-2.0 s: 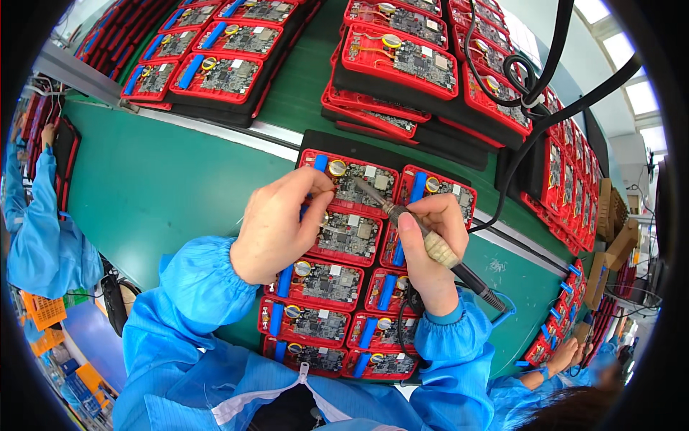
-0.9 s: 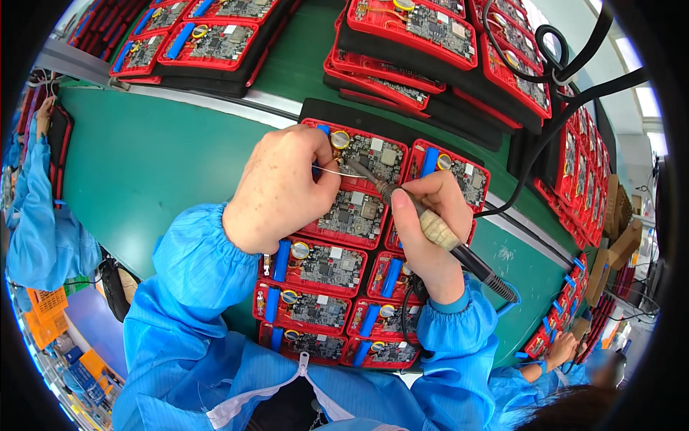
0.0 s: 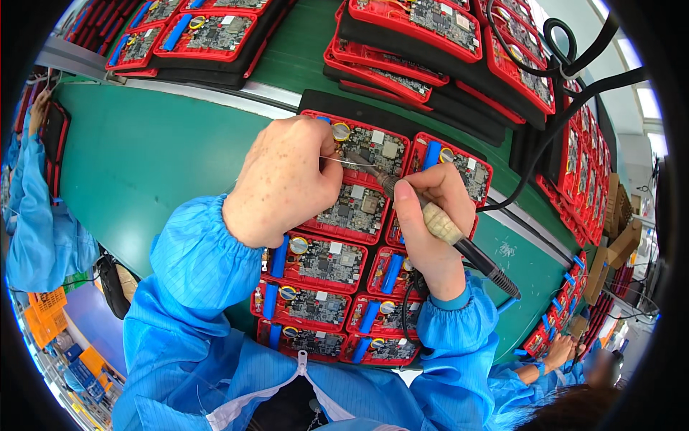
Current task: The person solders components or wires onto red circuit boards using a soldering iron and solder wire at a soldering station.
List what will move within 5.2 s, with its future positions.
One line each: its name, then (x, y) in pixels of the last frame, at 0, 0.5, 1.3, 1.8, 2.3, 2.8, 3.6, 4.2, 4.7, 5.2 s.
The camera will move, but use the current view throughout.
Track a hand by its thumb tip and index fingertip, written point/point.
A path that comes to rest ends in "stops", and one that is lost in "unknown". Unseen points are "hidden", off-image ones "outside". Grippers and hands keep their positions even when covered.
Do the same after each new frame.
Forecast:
soldering iron: (435, 219) (470, 245) (349, 217) (406, 254) (360, 236) (529, 364) (444, 329) (413, 278) (410, 278) (416, 279)
solder wire: (325, 158) (326, 154) (301, 242) (306, 246) (219, 224) (210, 231) (302, 231) (303, 236) stops
left hand: (325, 164)/(321, 156) (328, 160)/(321, 152) (309, 219)/(304, 207) (311, 217)/(310, 213) (307, 220)/(306, 214) (310, 220)/(304, 214) (313, 214)/(305, 212) (313, 214)/(306, 213) (308, 217)/(302, 217) (312, 212)/(303, 213)
right hand: (393, 186)/(411, 186) (438, 211)/(455, 204) (336, 216)/(328, 204) (384, 254)/(372, 244) (356, 240)/(337, 229) (529, 318)/(548, 333) (410, 304)/(440, 294) (372, 248)/(393, 242) (368, 250)/(390, 242) (373, 252)/(397, 244)

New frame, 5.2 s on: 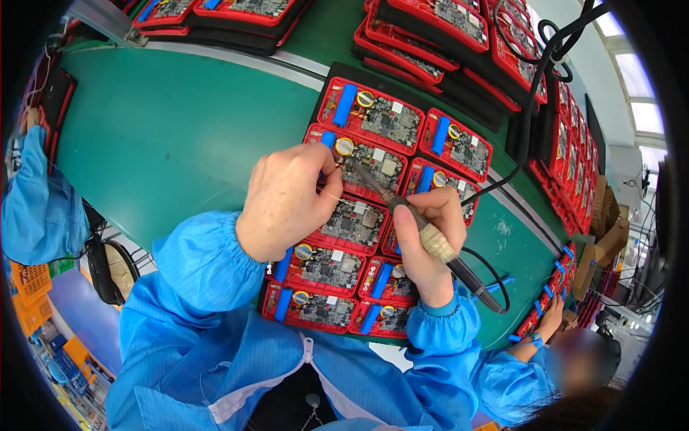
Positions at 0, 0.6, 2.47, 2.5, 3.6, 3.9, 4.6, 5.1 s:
soldering iron: (431, 237) (450, 268) (533, 328) (543, 328) (415, 288) (411, 284) (410, 283) (434, 296)
solder wire: (325, 194) (215, 199) (217, 215) (220, 219) (249, 213) stops
left hand: (332, 173)/(324, 173) (305, 200)/(303, 184) (314, 221)/(313, 217) (316, 221)/(315, 216) (322, 226)/(317, 229) (323, 223)/(317, 224) stops
right hand: (390, 211)/(412, 204) (408, 246)/(444, 225) (528, 280)/(547, 296) (544, 282)/(558, 293) (385, 264)/(399, 258) (380, 261)/(395, 254) (380, 261)/(395, 253) (409, 273)/(423, 260)

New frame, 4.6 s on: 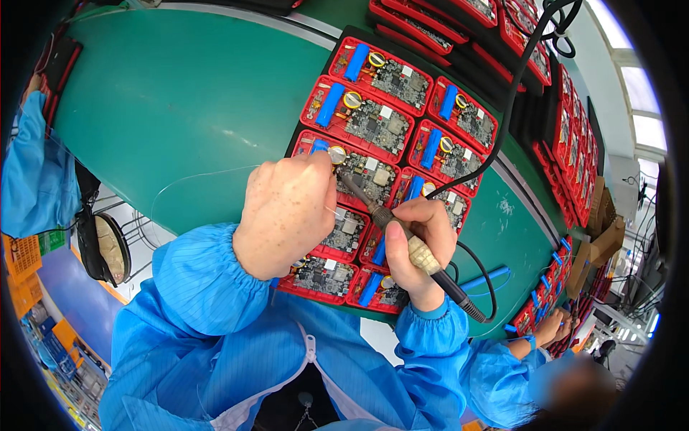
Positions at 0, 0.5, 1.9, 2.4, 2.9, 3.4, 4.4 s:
soldering iron: (416, 249) (442, 262) (341, 253) (508, 291) (408, 295) (389, 290) (400, 299)
solder wire: (250, 167) (247, 169) (236, 213) (232, 216) (225, 217) (233, 218) (232, 217)
left hand: (321, 182)/(318, 182) (324, 179)/(318, 181) (304, 239)/(300, 233) (296, 230)/(293, 229) (302, 227)/(295, 228) stops
right hand: (384, 223)/(400, 215) (416, 235)/(431, 223) (331, 259)/(320, 249) (479, 279)/(513, 245) (374, 270)/(394, 263) (355, 265)/(374, 259) (368, 274)/(390, 265)

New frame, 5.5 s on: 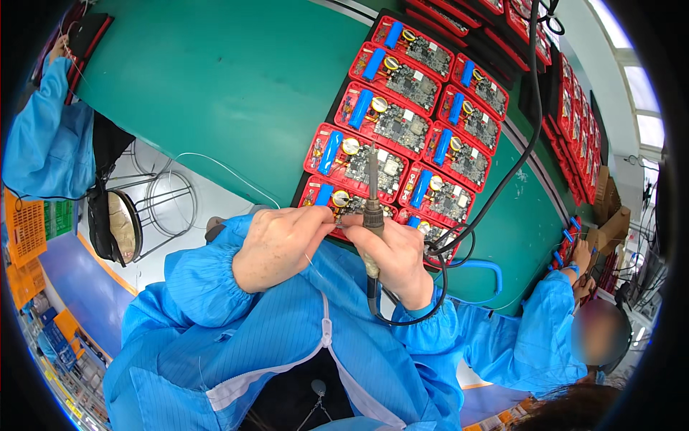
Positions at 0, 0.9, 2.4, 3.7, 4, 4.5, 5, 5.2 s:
soldering iron: (372, 237) (508, 258) (421, 276) (424, 277) (423, 275) (421, 272) (432, 272) (429, 268)
right hand: (358, 243)/(346, 229) (508, 277)/(525, 218) (396, 261)/(410, 249) (402, 264)/(415, 251) (400, 262)/(412, 250) (395, 257)/(408, 248) (415, 260)/(424, 249) (413, 257)/(419, 244)

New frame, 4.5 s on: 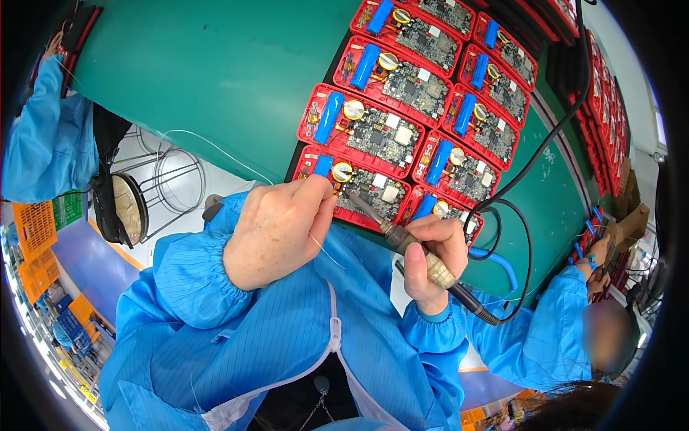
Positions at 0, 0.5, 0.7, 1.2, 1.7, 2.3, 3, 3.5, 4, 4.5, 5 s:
soldering iron: (431, 264) (444, 265) (440, 260) (578, 293) hidden (550, 255) (535, 207) (514, 212) (437, 238) (424, 229) (482, 228)
solder wire: (262, 177) (262, 178) (259, 173) (226, 156) (174, 152) (192, 134) (213, 115) (140, 152) (326, 260) (346, 250) (356, 242)
black tray of red-cased circuit boards: (449, 105) (449, 105) (449, 105) (449, 105) (449, 105) (449, 105) (446, 103) (391, 77) stops
left hand: (329, 201)/(321, 200) (333, 202)/(328, 200) (328, 197)/(324, 195) (305, 182)/(294, 175) (252, 142)/(248, 133) (268, 108)/(268, 100) (307, 94)/(317, 90) (223, 81)/(226, 71) (353, 236)/(357, 217) (361, 220)/(365, 208) (366, 219)/(364, 217)
right hand: (402, 246)/(418, 235) (425, 250)/(436, 237) (422, 248)/(431, 231) (596, 308)/(583, 275) unknown

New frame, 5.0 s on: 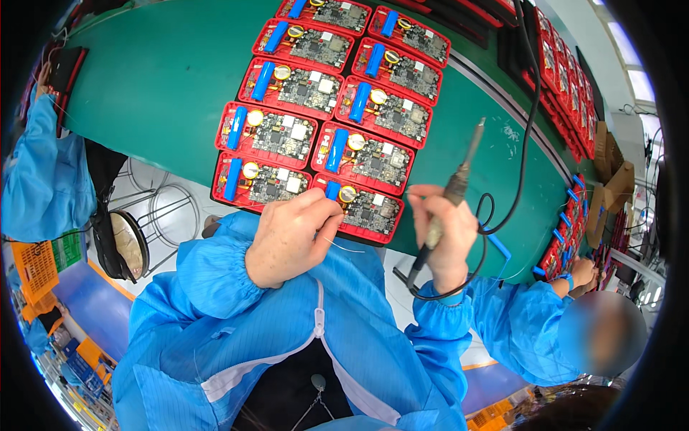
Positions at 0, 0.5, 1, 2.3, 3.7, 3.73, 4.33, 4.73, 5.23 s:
soldering iron: (444, 213) (447, 270) (421, 276) (419, 277) (414, 281) (414, 281) (449, 264) (441, 197) (397, 181)
solder wire: (331, 241) (328, 239) (328, 242) (330, 241) (331, 245) (331, 245) (337, 253) (321, 220) (341, 198)
left hand: (337, 221)/(334, 219) (336, 219)/(332, 218) (336, 222)/(329, 222) (334, 222)/(331, 220) (332, 220)/(331, 220) (332, 220)/(331, 220) (333, 221)/(332, 217) (329, 182)/(331, 164) (352, 174)/(351, 166)
right hand: (412, 204)/(422, 199) (416, 263)/(443, 239) (393, 260)/(412, 250) (388, 263)/(409, 251) (384, 265)/(404, 253) (385, 265)/(405, 253) (429, 254)/(451, 237) (404, 192)/(410, 173) (379, 186)/(374, 173)

